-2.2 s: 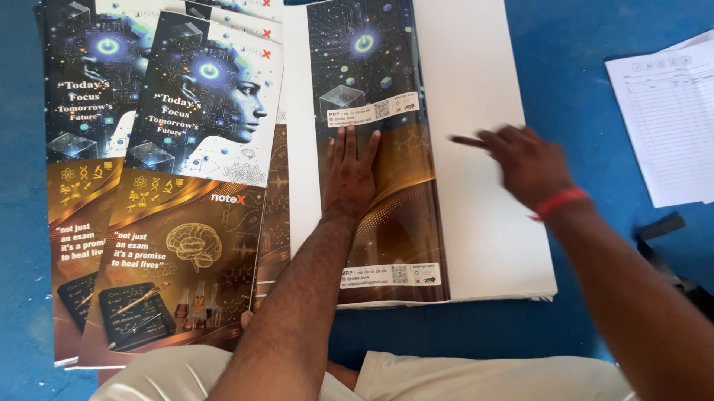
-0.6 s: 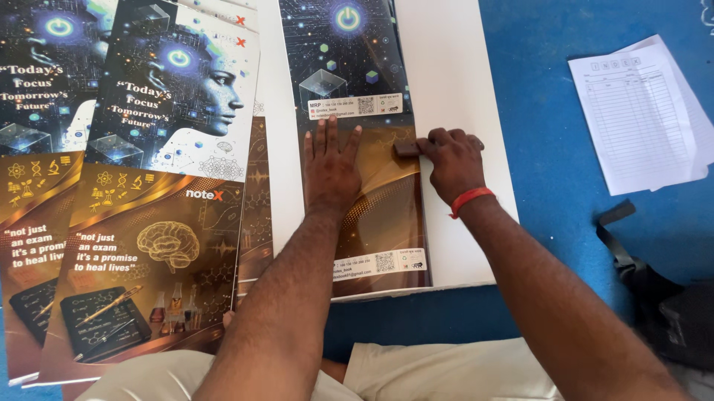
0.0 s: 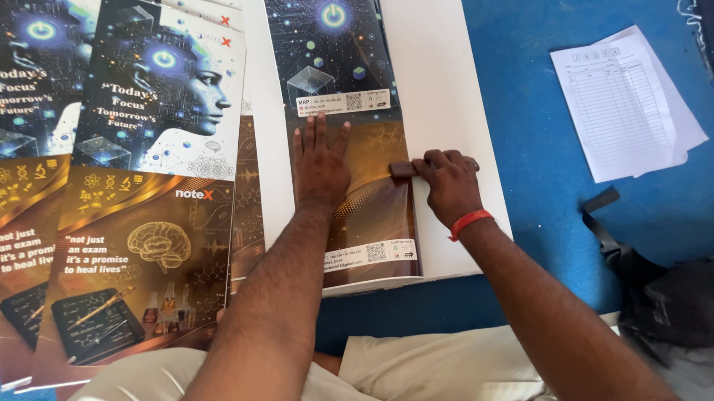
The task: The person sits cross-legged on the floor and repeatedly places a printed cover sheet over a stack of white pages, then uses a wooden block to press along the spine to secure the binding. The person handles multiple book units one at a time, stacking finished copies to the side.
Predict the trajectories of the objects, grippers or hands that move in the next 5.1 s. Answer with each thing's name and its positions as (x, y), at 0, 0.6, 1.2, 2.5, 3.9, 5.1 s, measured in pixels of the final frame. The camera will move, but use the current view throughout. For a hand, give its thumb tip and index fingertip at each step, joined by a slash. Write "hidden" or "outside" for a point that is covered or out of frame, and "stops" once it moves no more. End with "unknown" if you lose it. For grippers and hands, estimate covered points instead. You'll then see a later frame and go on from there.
brown wooden block: (432, 168) (438, 192) (442, 218) (439, 295) (423, 165) (419, 117)
printed notebook cover sheet: (348, 131) (348, 126) (352, 127) (348, 132) (337, 151) (340, 150)
left hand: (333, 155)/(345, 123) (335, 153)/(346, 122) (338, 150)/(348, 121) (339, 153)/(348, 129) (323, 186)/(339, 154) (321, 186)/(339, 153)
right hand: (437, 178)/(415, 164) (444, 202)/(421, 189) (449, 227)/(426, 214) (452, 297)/(432, 294) (425, 199)/(413, 166) (422, 151)/(408, 118)

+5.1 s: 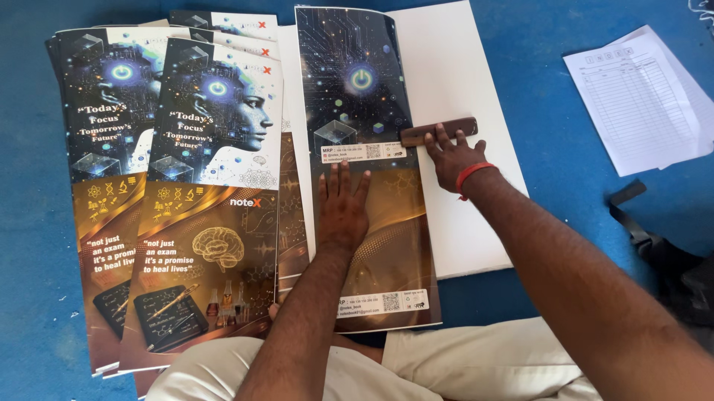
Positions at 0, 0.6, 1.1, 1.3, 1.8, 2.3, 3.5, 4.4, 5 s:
brown wooden block: (438, 133) (435, 116) (431, 106) (428, 102) (424, 91) (423, 81) (419, 60) (460, 64) (483, 178)
left hand: (350, 203)/(365, 171) (349, 201)/(364, 170) (347, 201)/(363, 170) (347, 200)/(363, 168) (346, 202)/(360, 169) (344, 203)/(360, 170) (362, 211)/(362, 171) (353, 197)/(365, 165) (365, 209)/(364, 177)
right hand: (443, 164)/(428, 134) (438, 148)/(425, 119) (434, 135)/(420, 107) (434, 131)/(419, 104) (428, 120)/(414, 92) (423, 109)/(413, 82) (421, 87)/(408, 57) (465, 91)/(461, 60) (476, 204)/(482, 172)

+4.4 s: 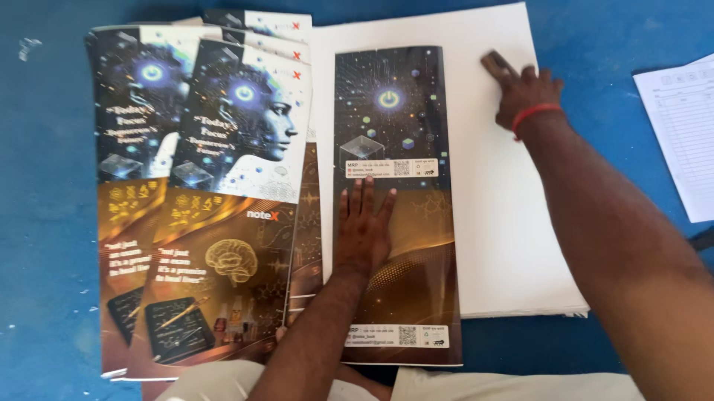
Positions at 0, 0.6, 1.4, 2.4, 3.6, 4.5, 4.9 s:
brown wooden block: (505, 76) (521, 200) (630, 230) (623, 224) stops
printed notebook cover sheet: (393, 194) (394, 196) (402, 194) (398, 153) (452, 145) (184, 175) (180, 195)
left hand: (377, 222)/(392, 189) (390, 236)/(391, 202) (454, 335)/(454, 302) (430, 286)/(403, 257) (440, 302)/(435, 285) (434, 287)/(421, 254) (438, 288)/(425, 253)
right hand: (509, 107)/(507, 72) (514, 235)/(523, 200) (586, 265)/(587, 247) (473, 259)/(468, 229) (489, 254)/(508, 214) (255, 263)/(258, 231) (293, 287)/(291, 270)

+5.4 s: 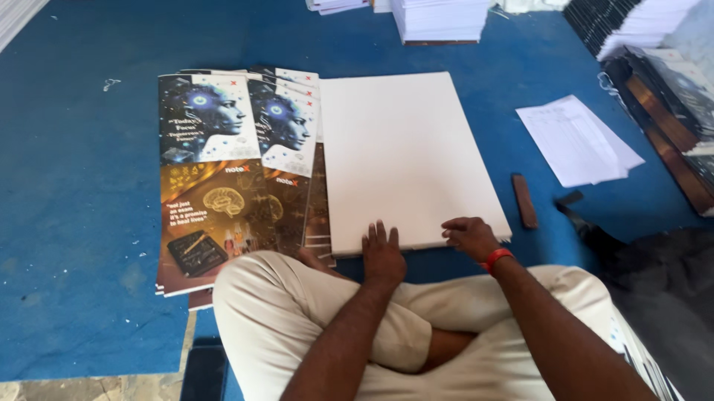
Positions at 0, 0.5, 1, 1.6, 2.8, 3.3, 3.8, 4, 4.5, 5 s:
printed notebook cover sheet: (404, 154) (404, 154) (404, 154) (404, 154) (404, 154) (404, 156) (408, 153) (411, 151) (428, 147) (418, 141)
left hand: (396, 252)/(393, 226) (400, 249)/(391, 218) (412, 256)/(399, 222) (418, 252)/(408, 218) (381, 218)/(367, 190) (389, 230)/(373, 197) (389, 234)/(375, 198) (390, 232)/(375, 197) (392, 226)/(382, 200) (384, 195)/(376, 180)
right hand: (449, 233)/(444, 226) (462, 243)/(459, 233) (454, 254)/(450, 243) (455, 232)/(452, 219) (484, 200)/(496, 186) (478, 201)/(489, 185) (486, 192)/(499, 180) (490, 186)/(499, 179) (500, 168)/(506, 151) (409, 185)/(406, 172)

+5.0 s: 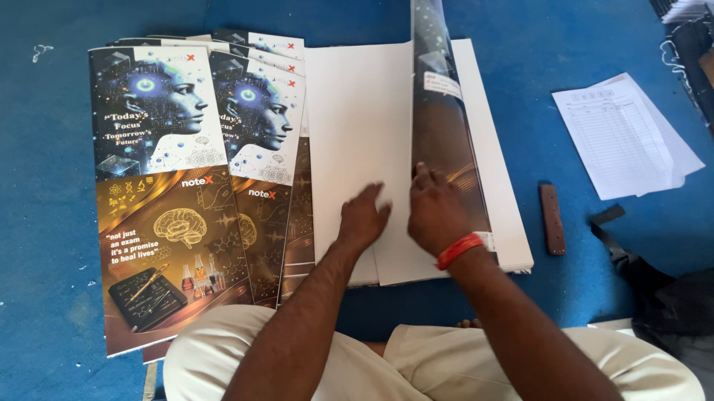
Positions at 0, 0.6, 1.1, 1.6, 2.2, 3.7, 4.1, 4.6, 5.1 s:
printed notebook cover sheet: (441, 150) (411, 134) (403, 143) (403, 148) (402, 148) (400, 149) (397, 147) (369, 146) (371, 144)
left hand: (390, 206)/(380, 184) (408, 151)/(395, 124) (394, 159)/(384, 137) (352, 148)/(343, 153) (358, 152)/(343, 152) (353, 159)/(349, 153) (352, 153)/(339, 147) (326, 151)/(309, 135) (370, 160)/(365, 132)
right hand: (423, 204)/(420, 184) (372, 228)/(372, 195) (397, 155)/(404, 108) (395, 166)/(402, 122) (391, 166)/(400, 124) (390, 168)/(402, 128) (387, 166)/(397, 123) (367, 179)/(361, 153) (374, 168)/(374, 164)

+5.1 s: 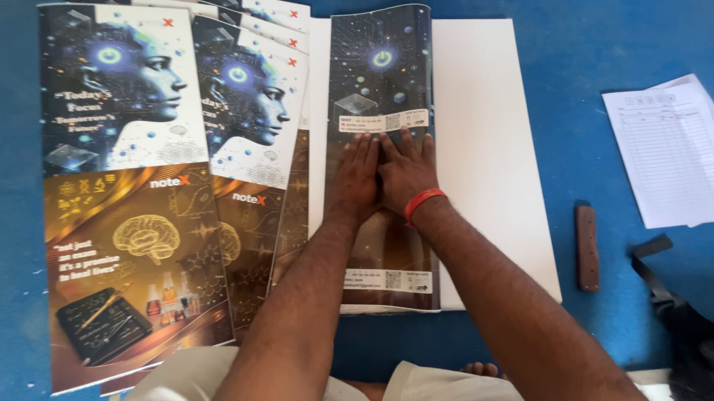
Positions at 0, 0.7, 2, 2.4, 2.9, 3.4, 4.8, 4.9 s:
brown wooden block: (587, 247) (596, 234) (465, 148) (437, 139) (436, 145) (446, 159) (463, 206) (464, 210)
right hand: (384, 180)/(385, 174) (525, 207)/(532, 174) (463, 152)/(462, 142) (441, 150)/(421, 134) (431, 156)/(424, 140) (443, 169)/(434, 154) (462, 220)/(451, 198) (461, 222)/(451, 201)

